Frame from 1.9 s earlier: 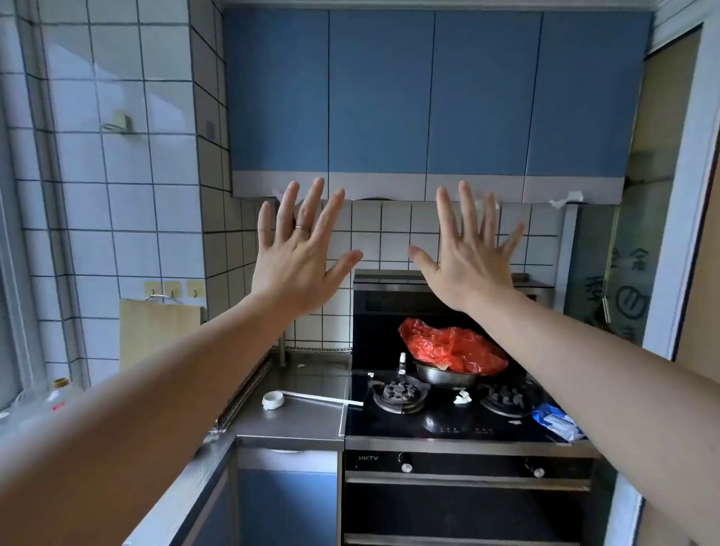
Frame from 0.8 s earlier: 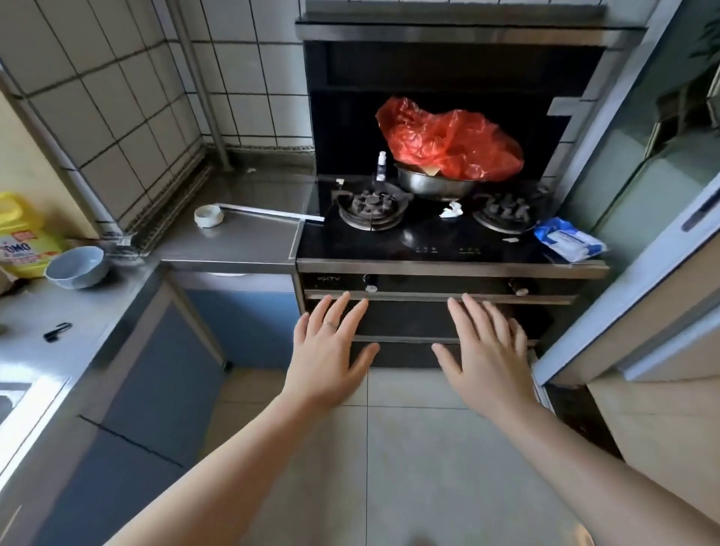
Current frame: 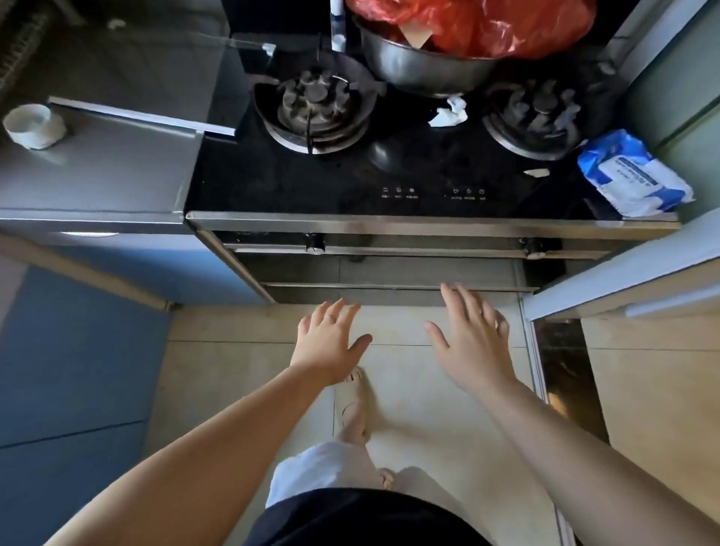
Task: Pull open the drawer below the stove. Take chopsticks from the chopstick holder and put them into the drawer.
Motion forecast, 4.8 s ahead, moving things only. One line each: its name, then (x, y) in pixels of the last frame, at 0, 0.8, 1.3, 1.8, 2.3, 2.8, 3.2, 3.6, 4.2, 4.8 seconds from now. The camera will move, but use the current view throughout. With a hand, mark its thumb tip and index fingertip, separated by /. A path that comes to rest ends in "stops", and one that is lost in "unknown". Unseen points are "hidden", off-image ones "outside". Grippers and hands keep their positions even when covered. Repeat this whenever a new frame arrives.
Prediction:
steel drawer with black front: (388, 268) (388, 268) (392, 263) (404, 270) (413, 290) (413, 309) (414, 314) (394, 307) stops
left hand: (368, 330)/(356, 299) (355, 260)/(361, 259) (364, 258)/(365, 247) (366, 283)/(367, 274) (366, 328)/(366, 322) (367, 367)/(368, 358) (367, 372)/(375, 369) (373, 357)/(361, 352) (176, 448)/(123, 428) outside
right hand: (431, 322)/(445, 285) (407, 257)/(411, 254) (412, 260)/(409, 245) (412, 285)/(409, 271) (418, 331)/(412, 314) (425, 374)/(413, 355) (428, 381)/(416, 373) (405, 334)/(394, 331) (201, 431)/(185, 379) outside

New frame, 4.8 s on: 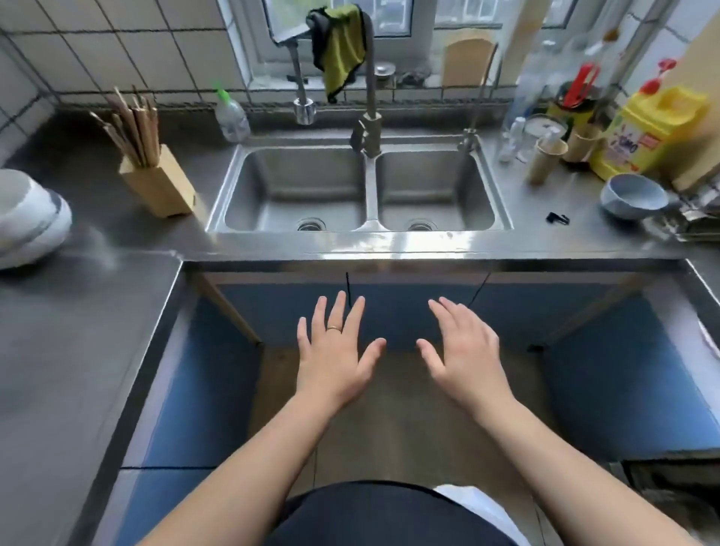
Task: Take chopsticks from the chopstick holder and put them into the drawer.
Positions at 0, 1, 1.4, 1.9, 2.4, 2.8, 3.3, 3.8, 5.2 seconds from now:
small bunch of wooden and dark chopsticks: hidden (119, 132) (119, 132) (115, 135) (119, 127) (107, 121) (72, 89) outside (596, 328)
bunch of light wooden chopsticks: (135, 135) (135, 135) (135, 135) (141, 122) (143, 119) (139, 113) (135, 81) outside (717, 466)
left hand: (379, 337)/(358, 294) (172, 172)/(136, 158) (135, 155)/(68, 136) (131, 135)/(102, 125) (127, 122)/(131, 124) (110, 112)/(122, 111) (74, 77)/(86, 76) outside (631, 336)/(661, 347)
right hand: (423, 343)/(432, 307) (215, 155)/(209, 128) (134, 133)/(174, 106) (122, 115)/(140, 113) (134, 103)/(132, 116) (136, 92)/(124, 86) (135, 45)/(122, 36) outside outside

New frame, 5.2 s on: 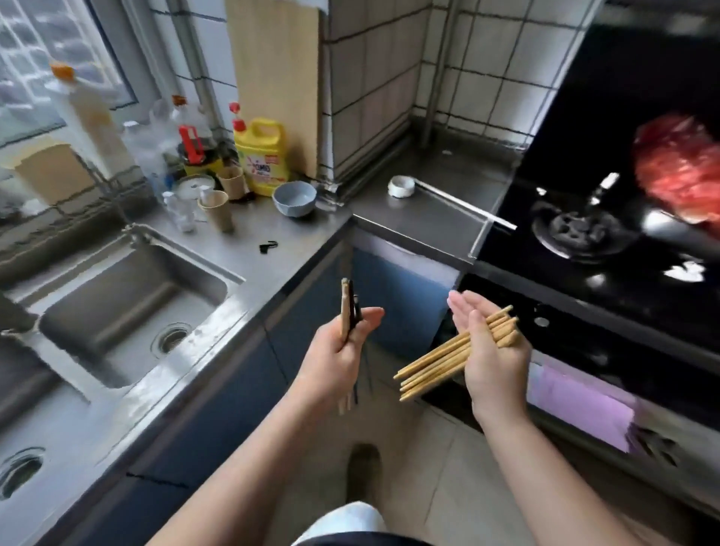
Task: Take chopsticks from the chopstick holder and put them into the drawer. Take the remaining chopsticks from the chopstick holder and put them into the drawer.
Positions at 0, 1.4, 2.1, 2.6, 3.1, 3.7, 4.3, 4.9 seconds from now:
small bunch of wooden and dark chopsticks: (349, 332) (532, 372) (519, 385) (522, 377) (522, 377) (522, 377) hidden hidden
bunch of light wooden chopsticks: (456, 353) (580, 388) (536, 385) (545, 377) (545, 377) (545, 377) hidden hidden
left hand: (367, 320)/(384, 310) (543, 367)/(547, 371) (519, 375)/(510, 371) (532, 374)/(519, 368) (555, 351)/(535, 333) (436, 354)/(404, 330) (94, 537)/(40, 516) outside
right hand: (473, 311)/(461, 295) (581, 367)/(575, 363) (541, 374)/(537, 377) (567, 375)/(563, 376) (586, 365)/(579, 344) (468, 361)/(451, 330) (156, 482)/(133, 438) outside

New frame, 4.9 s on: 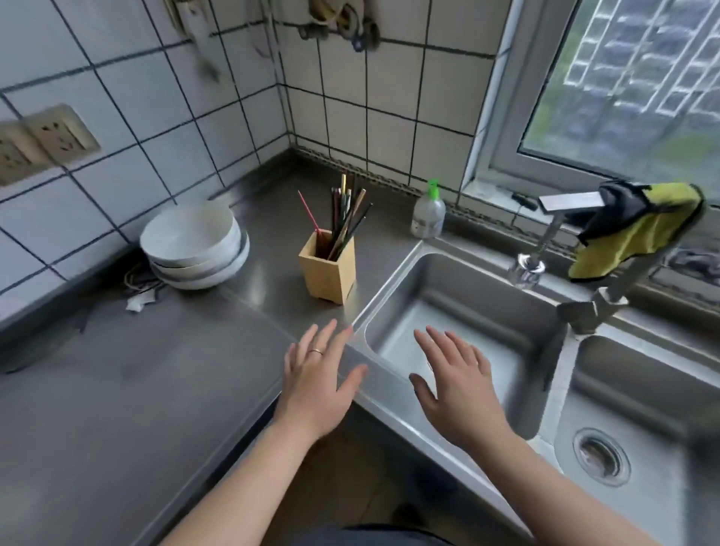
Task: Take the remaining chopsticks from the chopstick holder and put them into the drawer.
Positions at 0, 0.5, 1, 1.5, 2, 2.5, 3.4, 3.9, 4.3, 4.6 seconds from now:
bunch of multicolored chopsticks: (336, 220) (336, 220) (333, 212) (329, 209) (319, 204) (308, 193) (338, 143) (452, 185) (714, 539) outside
bunch of mostly dark chopsticks: (352, 229) (352, 229) (351, 224) (348, 215) (351, 226) (348, 215) (427, 185) (567, 281) outside hidden
left hand: (361, 359)/(350, 322) (311, 244)/(289, 227) (333, 225)/(336, 205) (339, 219)/(341, 209) (331, 213)/(334, 209) (319, 191)/(321, 198) (351, 123)/(354, 140) (483, 166)/(490, 173) outside outside
right hand: (415, 375)/(418, 337) (353, 252)/(375, 221) (341, 209)/(357, 205) (339, 201)/(337, 201) (344, 208)/(340, 211) (360, 185)/(349, 201) (468, 136)/(439, 158) (653, 238)/(589, 229) outside unknown

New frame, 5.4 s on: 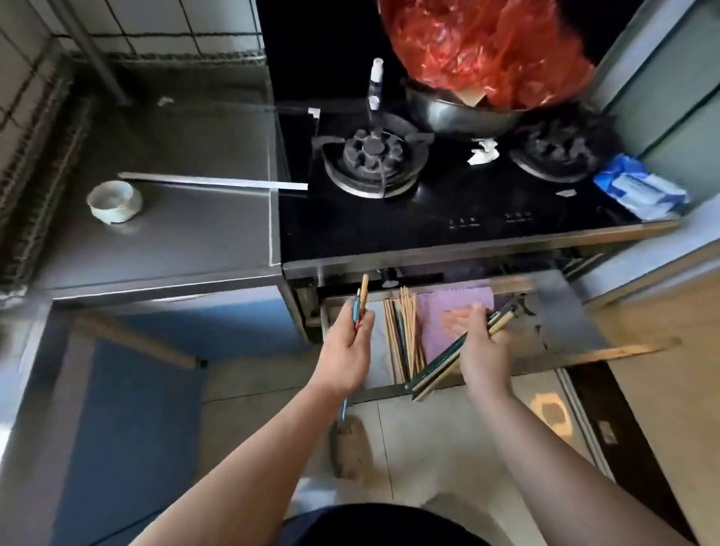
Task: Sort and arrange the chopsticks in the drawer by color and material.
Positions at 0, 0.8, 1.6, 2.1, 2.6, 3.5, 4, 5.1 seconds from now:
bunch of multicolored chopsticks: (354, 338) (438, 284) (404, 323) (408, 312) stops
bunch of mostly dark chopsticks: (459, 351) (463, 288) (427, 321) (429, 317) (426, 312) stops
handful of bamboo chopsticks: hidden hidden hidden hidden (390, 326) (369, 339) (375, 340) (385, 338)
left hand: (370, 311)/(371, 326) (425, 302)/(424, 309) (393, 335)/(385, 328) (416, 331)/(410, 333) (393, 326)/(397, 331) (372, 346)/(375, 348) (386, 343)/(383, 345) (396, 341)/(392, 343)
right hand: (482, 303)/(458, 323) (458, 284)/(446, 295) (420, 325)/(424, 324) (429, 332)/(427, 328) (428, 332)/(428, 327) (442, 327)/(445, 328) (428, 330)/(431, 331) (425, 333)/(423, 338)

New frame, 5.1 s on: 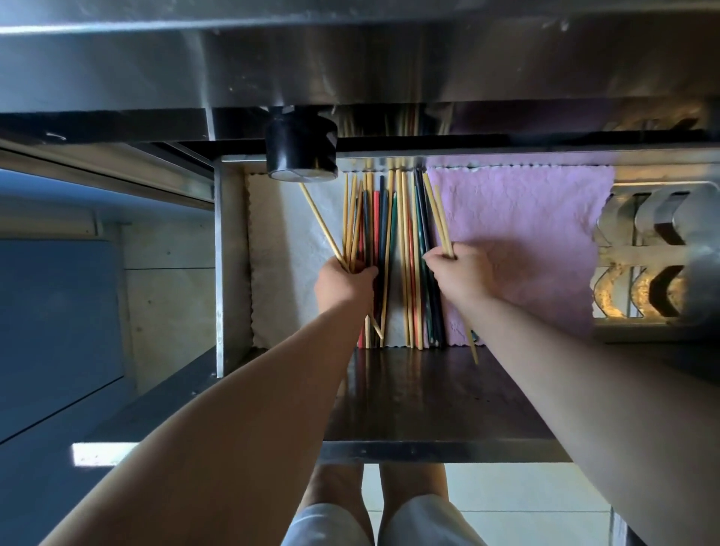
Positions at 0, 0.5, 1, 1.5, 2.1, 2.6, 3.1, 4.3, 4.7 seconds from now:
handful of bamboo chopsticks: (349, 257) (330, 257) (348, 257) (355, 253) (361, 254) (363, 256) (340, 257) (361, 256) (342, 256)
few bamboo chopsticks: (448, 250) (418, 246) (428, 248) (425, 249) (432, 251) (424, 256) (401, 252) (433, 255) (417, 252)
left hand: (371, 265)/(362, 269) (340, 269)/(342, 272) (360, 263)/(360, 267) (366, 263)/(367, 270) (377, 261)/(376, 269) (377, 271)/(375, 276) (350, 270)/(355, 273) (380, 270)/(381, 276) (354, 267)/(363, 273)
right hand: (433, 257)/(428, 265) (406, 256)/(414, 255) (423, 254)/(420, 270) (417, 254)/(409, 264) (427, 259)/(419, 267) (409, 258)/(412, 268) (388, 260)/(395, 264) (421, 257)/(424, 267) (405, 257)/(412, 259)

